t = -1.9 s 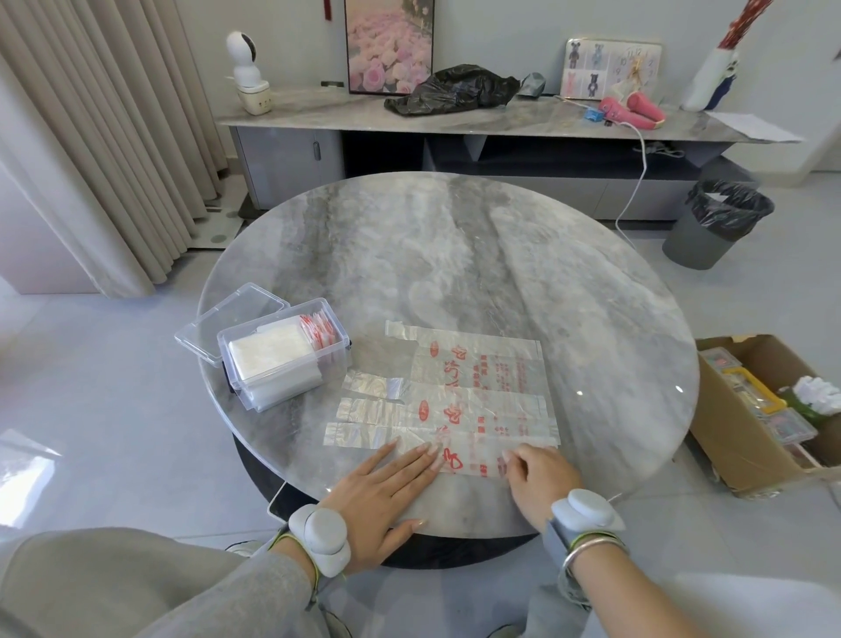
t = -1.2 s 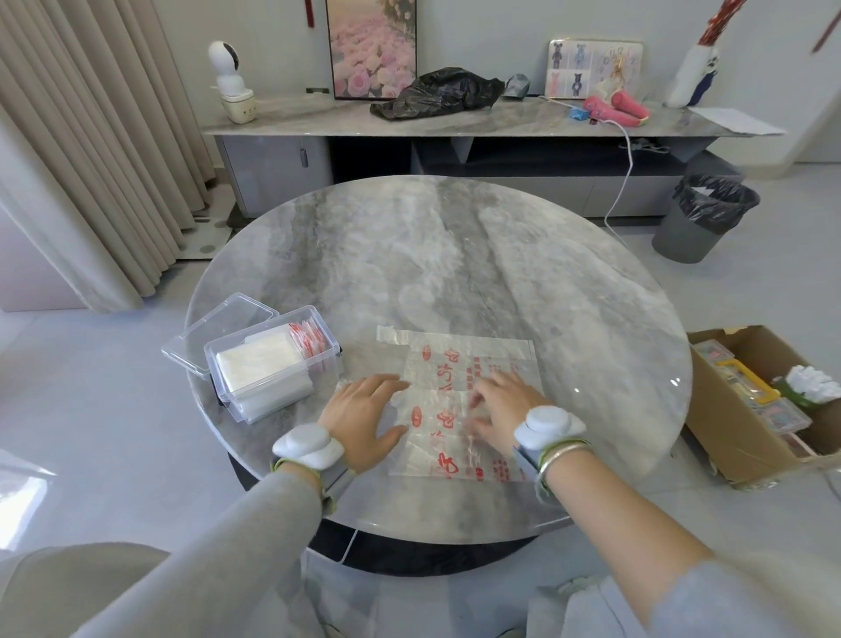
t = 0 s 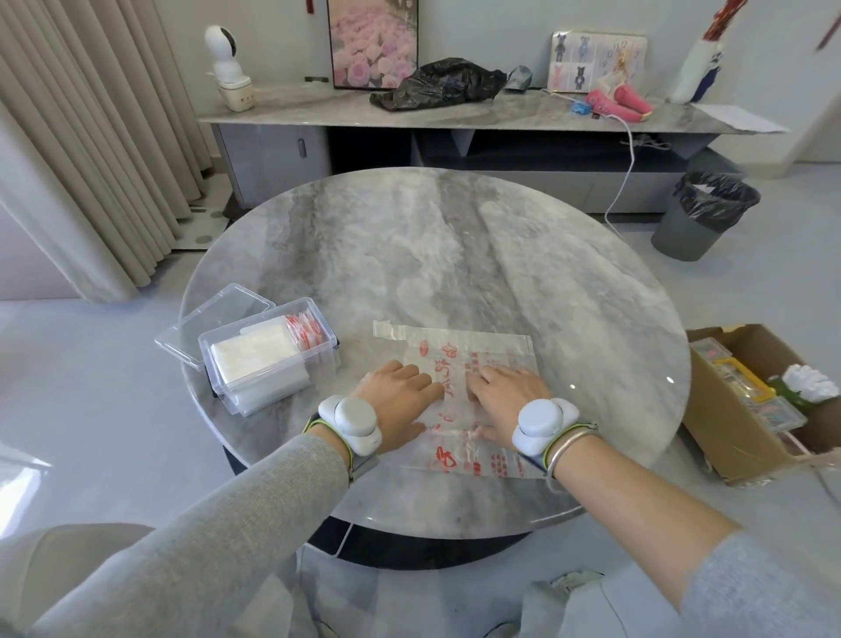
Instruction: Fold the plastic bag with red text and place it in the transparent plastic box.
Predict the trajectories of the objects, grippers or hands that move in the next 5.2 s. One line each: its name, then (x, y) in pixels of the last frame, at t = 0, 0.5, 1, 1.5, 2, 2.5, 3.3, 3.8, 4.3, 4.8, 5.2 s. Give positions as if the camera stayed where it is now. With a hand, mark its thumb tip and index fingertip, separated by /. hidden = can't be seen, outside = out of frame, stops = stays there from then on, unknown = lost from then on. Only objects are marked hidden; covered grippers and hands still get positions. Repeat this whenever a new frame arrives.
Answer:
clear plastic bag with red text: (449, 434) (453, 443) (438, 441) (445, 442) (440, 452) (451, 450) (454, 443) (450, 421) (421, 411) (404, 424) (402, 425)
left hand: (433, 417)/(442, 388) (388, 480)/(409, 458) (341, 478)/(345, 465) (401, 494)/(417, 438) (407, 500)/(421, 438) (400, 514)/(417, 444) (411, 501)/(423, 452) (415, 419)/(418, 382) (407, 420)/(396, 411) (389, 424)/(377, 391) (371, 464)/(387, 449)
right hand: (472, 415)/(469, 383) (511, 443)/(496, 430) (513, 442)/(505, 437) (521, 439)/(517, 443) (453, 479)/(449, 433) (484, 471)/(516, 423) (507, 444)/(520, 421) (490, 399)/(488, 382) (478, 369)/(468, 326) (459, 527)/(426, 482) (460, 566)/(419, 502)

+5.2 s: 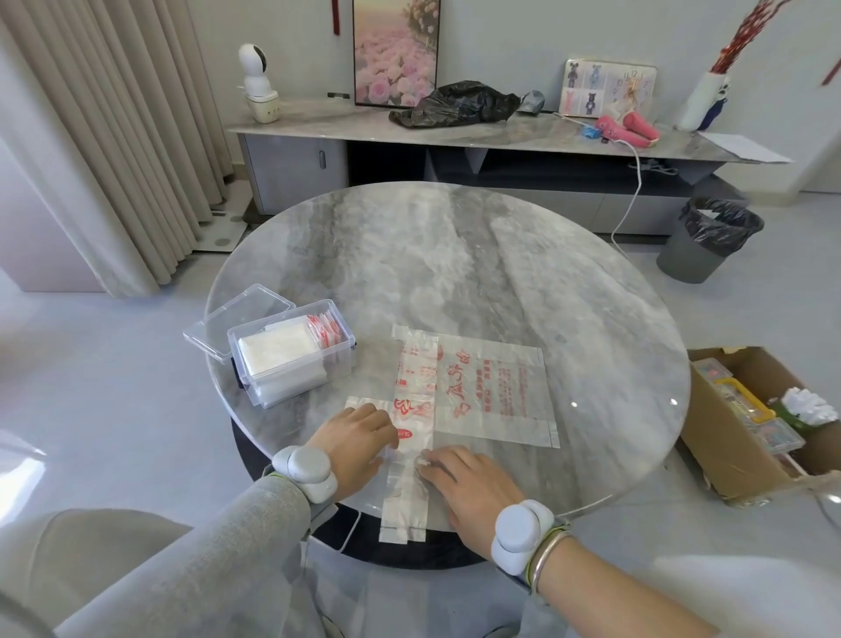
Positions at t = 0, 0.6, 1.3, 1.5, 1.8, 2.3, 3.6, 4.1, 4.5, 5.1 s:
clear plastic bag with red text: (413, 424) (415, 418) (417, 404) (417, 402) (416, 401) (417, 398) stops
left hand: (382, 459)/(398, 445) (397, 516)/(408, 458) (395, 462)/(400, 449) (395, 456)/(399, 450) (391, 460)/(400, 445) (385, 434)/(391, 386) (396, 428)/(404, 386) (401, 429)/(411, 403) (396, 438)/(407, 417) (384, 451)/(405, 417)
right hand: (464, 559)/(427, 497) (448, 535)/(421, 489) (431, 475)/(419, 447) (415, 485)/(419, 455) (409, 465)/(412, 447) (414, 442)/(413, 444) (421, 434)/(434, 392) (421, 432)/(432, 395) (412, 439)/(422, 437) (420, 456)/(423, 437)

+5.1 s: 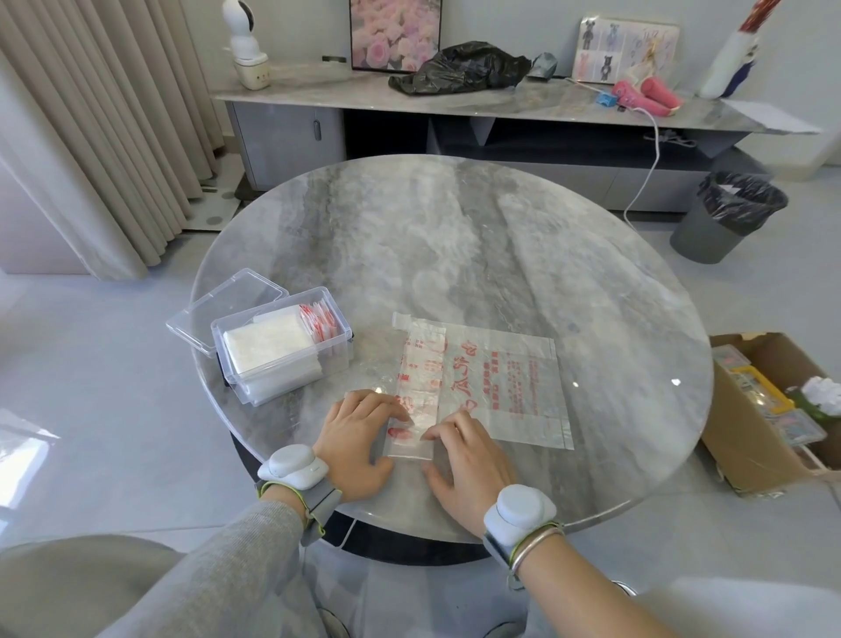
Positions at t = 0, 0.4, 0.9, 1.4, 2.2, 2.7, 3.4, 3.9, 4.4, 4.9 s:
clear plastic bag with red text: (419, 391) (419, 389) (419, 406) (434, 457) (434, 470) stops
left hand: (384, 454)/(407, 416) (381, 451)/(408, 418) (392, 472)/(413, 425) (425, 492)/(414, 488) (415, 468)/(408, 451) (416, 454)/(414, 415) (430, 543)/(435, 444) (419, 544)/(435, 444) (411, 543)/(432, 444) (412, 534)/(435, 440)
right hand: (423, 460)/(426, 438) (433, 448)/(430, 458) (438, 454)/(438, 452) (454, 453)/(452, 455) (448, 463)/(457, 440) (450, 463)/(454, 440) (444, 495)/(456, 452) (448, 482)/(452, 475) (411, 521)/(450, 505) (463, 539)/(455, 508)

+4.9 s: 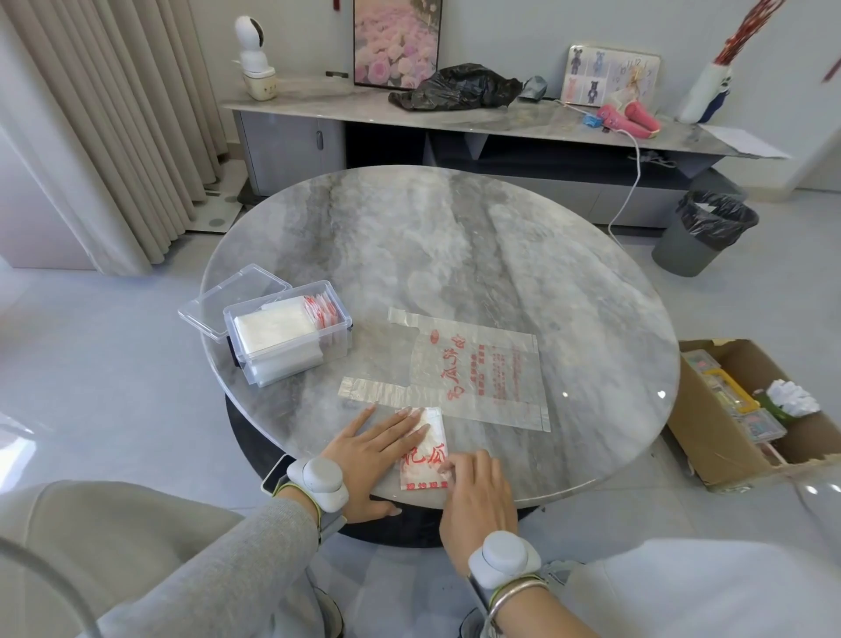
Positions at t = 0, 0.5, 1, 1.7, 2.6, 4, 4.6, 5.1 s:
clear plastic bag with red text: (424, 451) (420, 451) (417, 446) (415, 444) (419, 438) (423, 430) stops
left hand: (402, 505)/(425, 421) (402, 503)/(422, 423) (402, 502)/(419, 409) (398, 492)/(396, 463) (402, 458)/(402, 444) (405, 435)/(412, 430) (413, 440)/(413, 426) (414, 440)/(412, 425)
right hand: (449, 509)/(442, 479) (443, 490)/(441, 480) (440, 471)/(427, 469) (436, 500)/(419, 469) (433, 451)/(418, 445) (431, 421)/(438, 409) (445, 419)/(452, 404) (435, 419)/(450, 415)

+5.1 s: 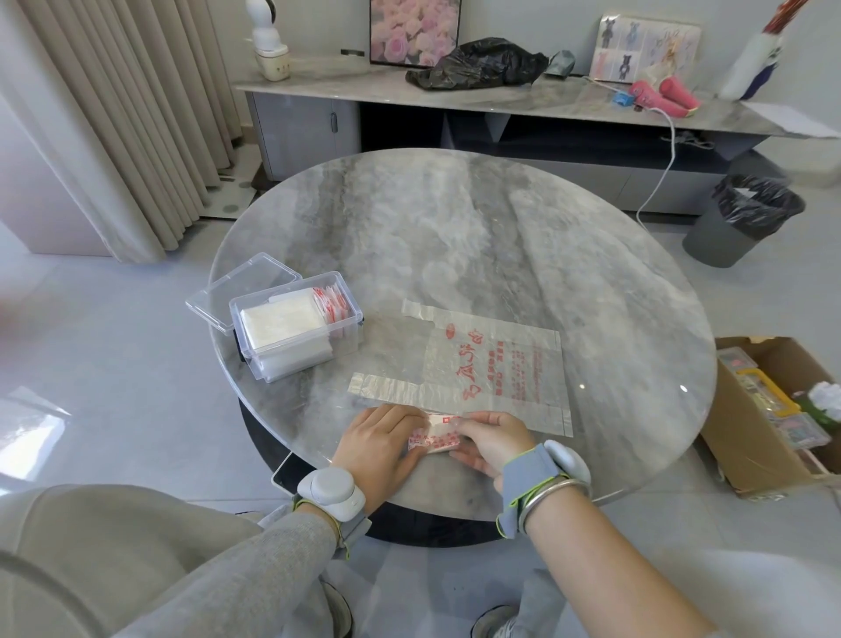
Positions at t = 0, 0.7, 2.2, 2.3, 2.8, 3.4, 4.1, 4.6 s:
clear plastic bag with red text: (438, 431) (422, 399) (435, 385) (432, 382) (367, 327) (352, 350) (340, 324) (332, 334)
transparent plastic box: (297, 325) (297, 325) (297, 320) (302, 332) (308, 356) (309, 362) stops
left hand: (427, 443)/(425, 426) (406, 385)/(399, 394) (322, 357)/(318, 331) (330, 356)/(327, 339) (324, 371)/(352, 360) (311, 381)/(335, 359) (307, 375)/(330, 341) (313, 384)/(343, 348)
right hand: (450, 421)/(465, 417) (437, 408)/(456, 393) (454, 388)/(458, 387) (450, 385)/(455, 383) (382, 314)/(383, 313) (376, 356)/(367, 351) (355, 305)/(359, 307) (348, 312)/(343, 307)

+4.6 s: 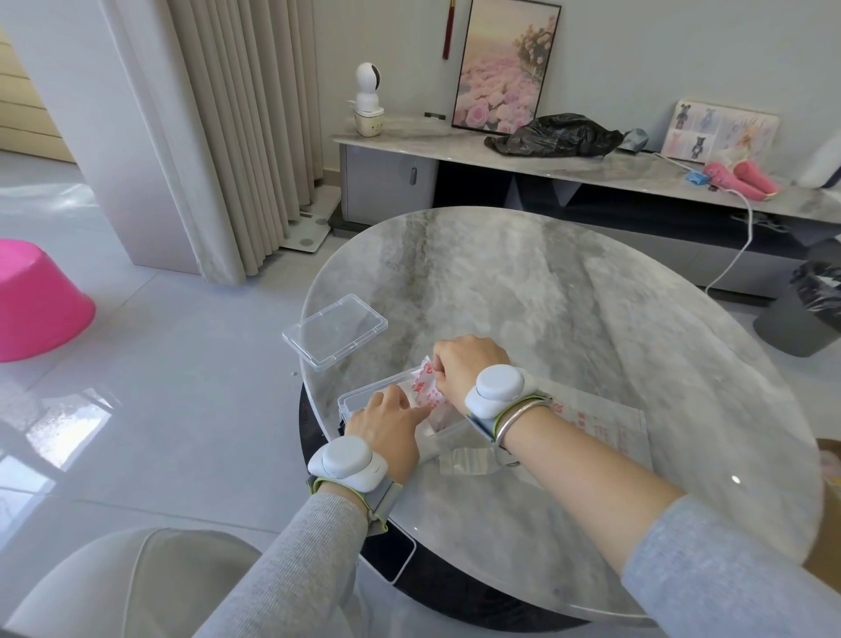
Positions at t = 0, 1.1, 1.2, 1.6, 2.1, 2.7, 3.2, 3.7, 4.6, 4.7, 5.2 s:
clear plastic bag with red text: (427, 387) (419, 394) (418, 392) (432, 394) (438, 372) stops
clear plastic bag with red text: (578, 426) (578, 426) (578, 426) (578, 426) (585, 442) (590, 490) (586, 514) (586, 514) (582, 510) (583, 511) (574, 512)
transparent plastic box: (401, 412) (403, 401) (402, 400) (404, 404) (405, 387) (402, 394) stops
left hand: (402, 434)/(431, 400) (411, 412)/(414, 395) (409, 412)/(413, 395) (413, 387)/(412, 367) (407, 420)/(419, 404) (496, 545)/(515, 466) (479, 519)/(500, 507) (486, 512)/(480, 516) (473, 484)/(475, 454) (508, 509)/(519, 473) (511, 587)/(527, 517)
right hand: (446, 367)/(439, 360) (432, 379)/(429, 375) (431, 381)/(428, 376) (435, 369)/(441, 350) (545, 488)/(551, 464) (547, 567)/(550, 548) (537, 556)/(546, 569) (541, 553)/(535, 519) (623, 521)/(631, 531) (624, 520)/(634, 533) (628, 536)/(650, 548)

